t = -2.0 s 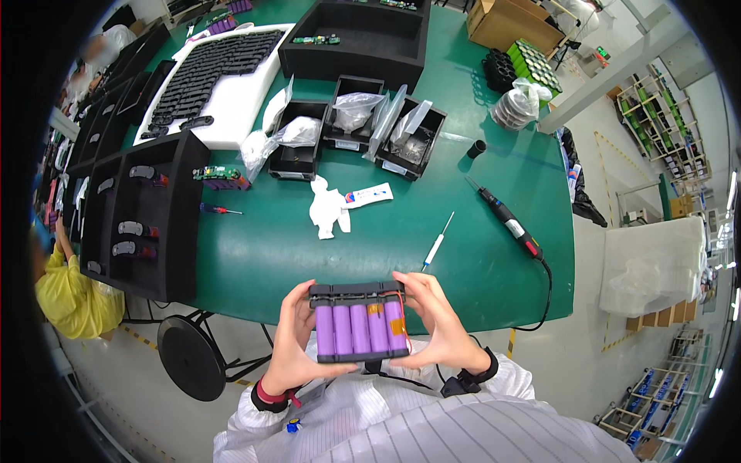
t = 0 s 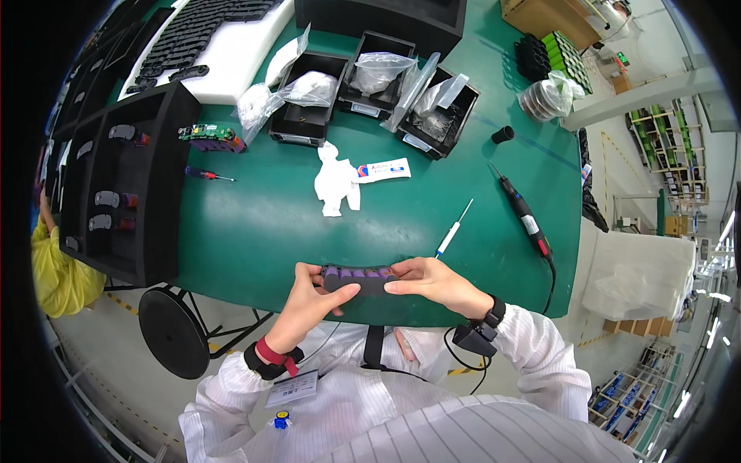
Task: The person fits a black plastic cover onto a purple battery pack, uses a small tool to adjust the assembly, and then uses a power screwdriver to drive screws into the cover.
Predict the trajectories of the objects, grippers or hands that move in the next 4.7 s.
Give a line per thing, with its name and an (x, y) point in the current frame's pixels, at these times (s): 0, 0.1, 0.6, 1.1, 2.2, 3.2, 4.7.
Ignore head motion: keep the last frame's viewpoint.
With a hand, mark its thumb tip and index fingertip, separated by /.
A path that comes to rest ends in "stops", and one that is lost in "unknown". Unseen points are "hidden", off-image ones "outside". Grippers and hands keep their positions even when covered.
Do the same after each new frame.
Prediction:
left hand: (353, 286)/(328, 271) (352, 288)/(317, 264) (353, 300)/(367, 289) (360, 300)/(368, 289) (348, 290)/(355, 287) (346, 289)/(354, 286) (363, 291)/(369, 282)
right hand: (388, 289)/(390, 273) (388, 287)/(393, 270) (394, 276)/(404, 248) (433, 126)/(434, 128) (395, 273)/(396, 270) (389, 269)/(391, 267) (424, 123)/(429, 123)

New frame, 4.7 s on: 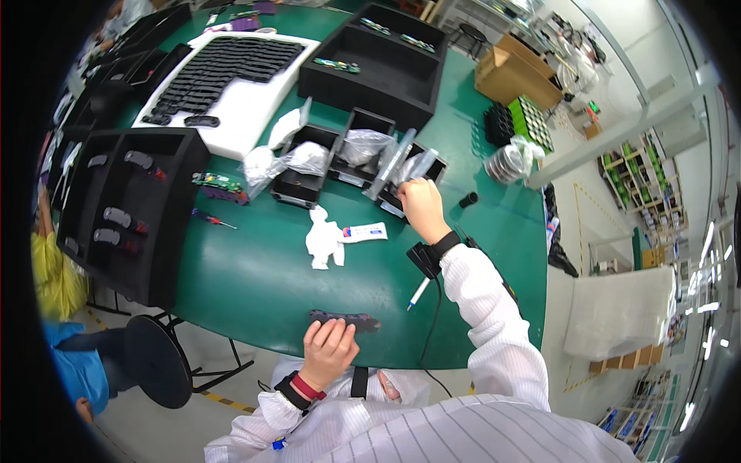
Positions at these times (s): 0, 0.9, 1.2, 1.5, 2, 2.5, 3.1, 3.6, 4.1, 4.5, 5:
left hand: (345, 339)/(351, 330) (367, 339)/(369, 321) (364, 340)/(365, 326) (364, 338)/(364, 324) (366, 346)/(370, 328) (360, 344)/(364, 329) (363, 347)/(370, 335) (362, 348)/(370, 335) (362, 345)/(368, 334) (361, 346)/(369, 331) (359, 346)/(366, 336)
right hand: (400, 195)/(404, 195) (412, 196)/(415, 190) (408, 193)/(416, 187) (407, 193)/(416, 186) (411, 210)/(407, 201) (324, 292)/(319, 288) (326, 313)/(322, 309) (326, 314)/(324, 310) (328, 311)/(324, 310) (327, 311)/(324, 310) (321, 312)/(318, 306)

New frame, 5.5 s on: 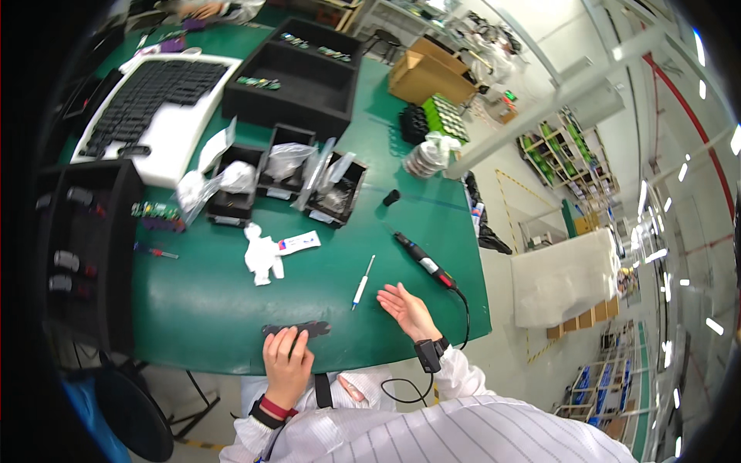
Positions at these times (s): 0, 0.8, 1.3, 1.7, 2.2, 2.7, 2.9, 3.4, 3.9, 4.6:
black and red power screwdriver: (425, 260) (450, 262) (489, 272) (408, 293) (394, 290) (375, 296) stops
right hand: (402, 284)/(386, 288) (463, 266)/(461, 262) (524, 266)/(517, 240) (396, 281)/(393, 278) (357, 286)/(368, 282) (328, 300)/(341, 287) (330, 299)/(343, 285) (330, 301)/(342, 285) (332, 301)/(345, 287) (333, 299)/(350, 289)

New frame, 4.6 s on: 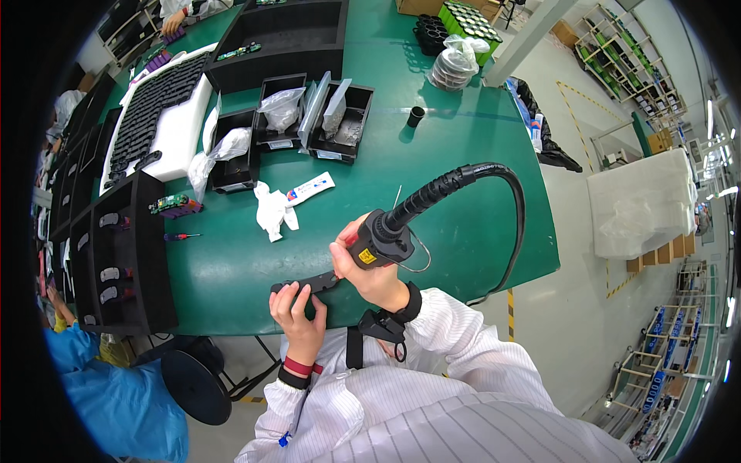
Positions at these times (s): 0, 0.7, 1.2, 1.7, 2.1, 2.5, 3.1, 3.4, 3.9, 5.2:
black and red power screwdriver: (375, 243) (375, 252) (377, 252) (376, 249) (373, 252) (360, 251) (373, 262) (374, 266) (373, 249) (380, 258)
right hand: (332, 248)/(348, 234) (328, 255)/(342, 239) (331, 258)/(347, 240) (331, 256)/(345, 239) (330, 276)/(336, 254) (328, 286)/(330, 264) (329, 273)/(339, 254) (329, 277)/(340, 259) (326, 271)/(340, 249) (326, 263)/(344, 248)

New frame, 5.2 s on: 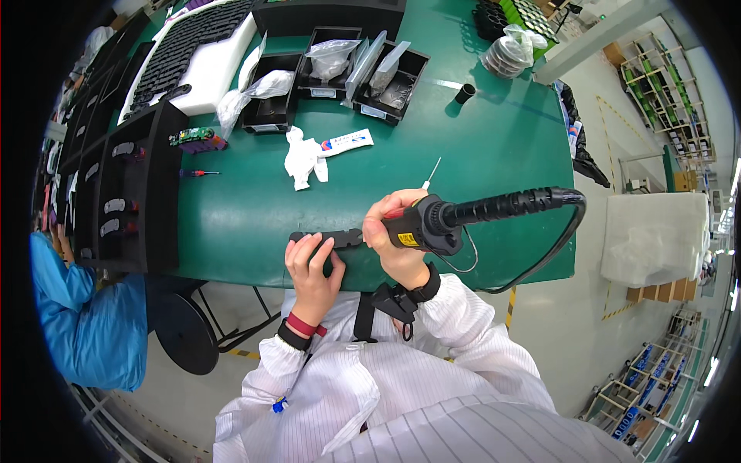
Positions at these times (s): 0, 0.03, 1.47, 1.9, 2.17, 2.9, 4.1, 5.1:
purple battery pack with black cover: (328, 240) (327, 241) (329, 243) (328, 243) (328, 242) (322, 255) (325, 257) (326, 262)
black and red power screwdriver: (417, 227) (416, 229) (415, 240) (460, 220) (439, 209) (424, 264) (231, 169) (488, 171)
left hand: (331, 258)/(330, 243) (331, 258)/(330, 242) (332, 263)/(333, 245) (328, 269)/(331, 245) (326, 269)/(330, 244) (310, 275)/(321, 256) (342, 288)/(338, 281) (328, 286)/(332, 276)
right hand: (359, 222)/(380, 210) (359, 223)/(381, 209) (363, 235)/(392, 214) (423, 201)/(443, 191) (401, 196)/(416, 190) (388, 247)/(406, 236) (262, 176)/(282, 156) (512, 166)/(494, 174)

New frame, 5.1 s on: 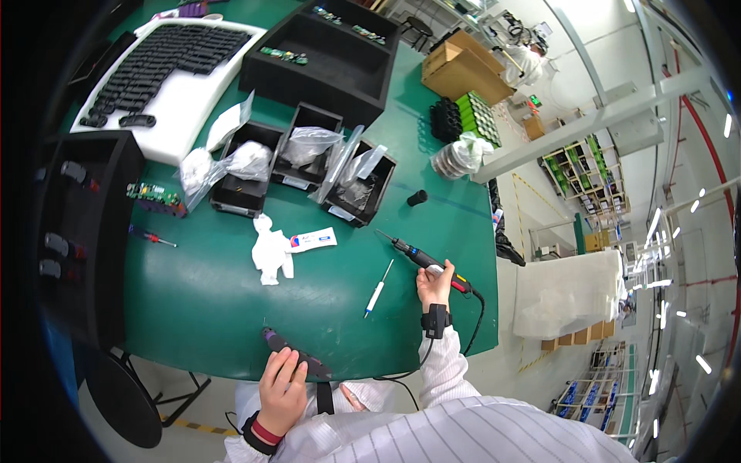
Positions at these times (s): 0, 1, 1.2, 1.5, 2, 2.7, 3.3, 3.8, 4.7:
black and red power screwdriver: (431, 265) (414, 258) (414, 258) (414, 258) (414, 258) (414, 258) (414, 258) (414, 258) (434, 257)
left hand: (298, 376)/(304, 368) (304, 377)/(309, 369) (310, 376)/(311, 370) (313, 379)/(313, 368) (316, 377)/(315, 367) unknown
right hand: (449, 259)/(433, 266) (361, 276)/(353, 276) (285, 308)/(278, 302) (275, 319)/(272, 314) (279, 328)/(279, 324) (280, 326)/(281, 322) (277, 319)/(282, 314) (354, 431)/(357, 421) (457, 259)/(426, 262)

